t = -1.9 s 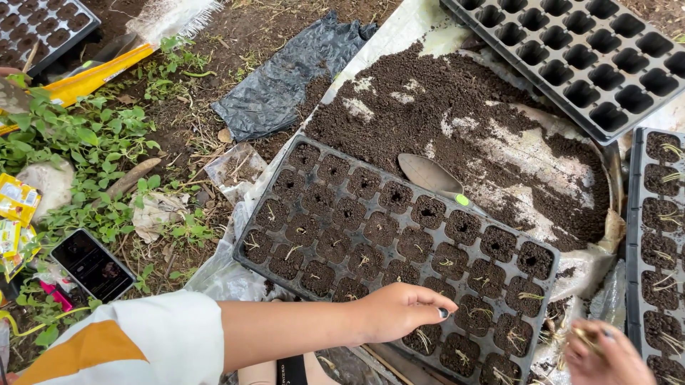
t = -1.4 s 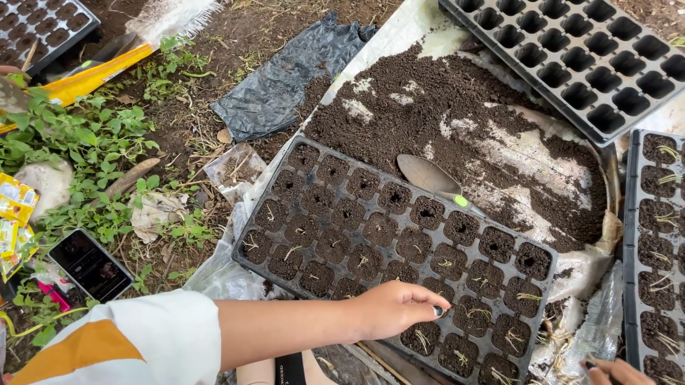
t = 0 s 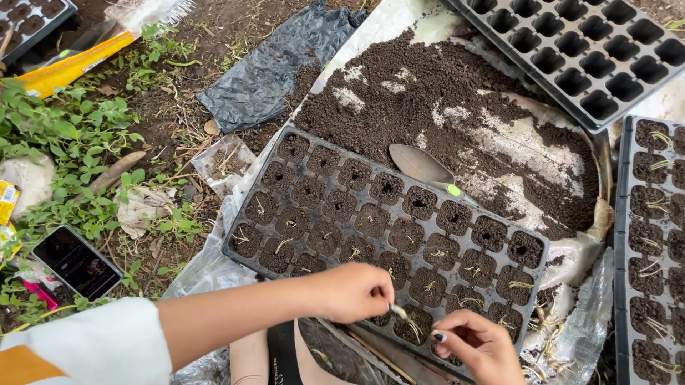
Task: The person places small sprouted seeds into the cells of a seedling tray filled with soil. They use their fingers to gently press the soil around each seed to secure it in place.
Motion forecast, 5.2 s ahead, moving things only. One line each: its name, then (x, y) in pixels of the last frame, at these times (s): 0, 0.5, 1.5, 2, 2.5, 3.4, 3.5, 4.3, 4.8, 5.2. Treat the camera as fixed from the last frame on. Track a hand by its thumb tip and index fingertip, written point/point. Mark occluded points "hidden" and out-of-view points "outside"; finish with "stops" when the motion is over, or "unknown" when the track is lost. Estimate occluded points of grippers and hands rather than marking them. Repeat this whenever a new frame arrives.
pale sprouted seed with green shoot: (405, 317) (335, 208) stops
left hand: (384, 304)/(386, 310) (328, 203)/(325, 212) (335, 208)/(333, 200) (328, 237)/(331, 201) (340, 247)/(340, 202) (343, 247)/(348, 207) (343, 247)/(348, 206) (335, 245)/(338, 201) (326, 237)/(326, 196) (315, 235)/(323, 199)
right hand: (438, 335)/(436, 331) (632, 337)/(631, 329) (615, 322)/(611, 320) (607, 319)/(603, 318) (600, 315)/(596, 309) (606, 319)/(605, 314) (605, 319)/(605, 313) (669, 365)/(674, 359) outside outside

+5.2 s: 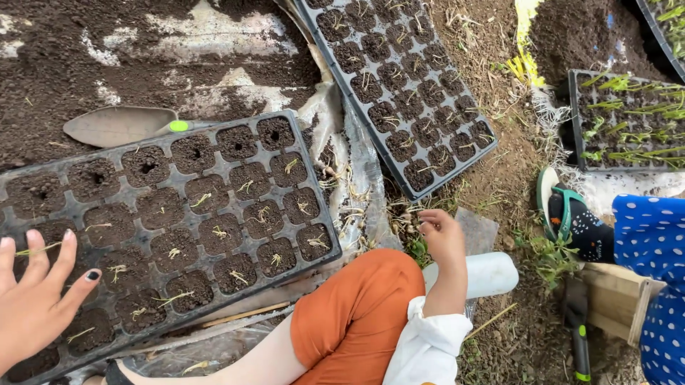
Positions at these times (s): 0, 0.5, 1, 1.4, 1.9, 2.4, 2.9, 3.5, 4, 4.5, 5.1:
small pale sprouted seed: hidden hidden hidden hidden (373, 212) (353, 208) (357, 206) (217, 319) (135, 376) outside (18, 257)
left hand: (95, 278)/(68, 237) (65, 302)/(41, 257) (34, 334)/(8, 284) (25, 343)/outside (18, 352)/outside (25, 348)/outside (17, 356)/outside (134, 362)/(140, 338) (147, 371)/(156, 359) outside (9, 259)/(21, 271)
right hand: (427, 223)/(419, 215) (408, 219)/(408, 214) (408, 214)/(410, 206) (402, 202)/(409, 198) (382, 221)/(383, 212) (363, 213)/(360, 199) (372, 208)/(368, 203) (226, 294)/(224, 292) (155, 348)/(159, 351) (341, 179)/(337, 173) (366, 149)/(358, 152)

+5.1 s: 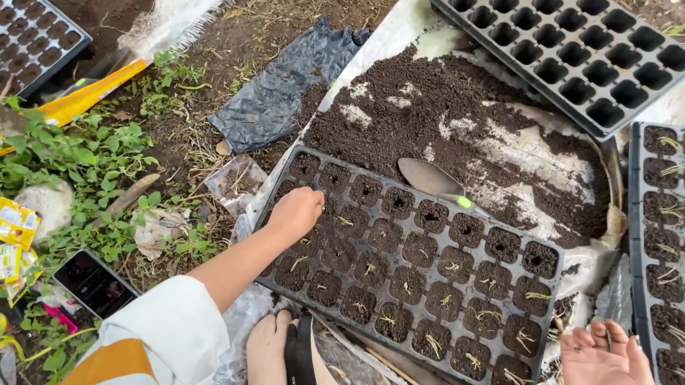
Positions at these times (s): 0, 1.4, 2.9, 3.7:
left hand: (314, 205)/(314, 216) (336, 239)/(332, 203) (343, 237)/(338, 198) (326, 230)/(325, 198)
right hand: (635, 335)/(613, 327) (626, 335)/(605, 324) (629, 339)/(611, 327) (563, 363)/(572, 365)

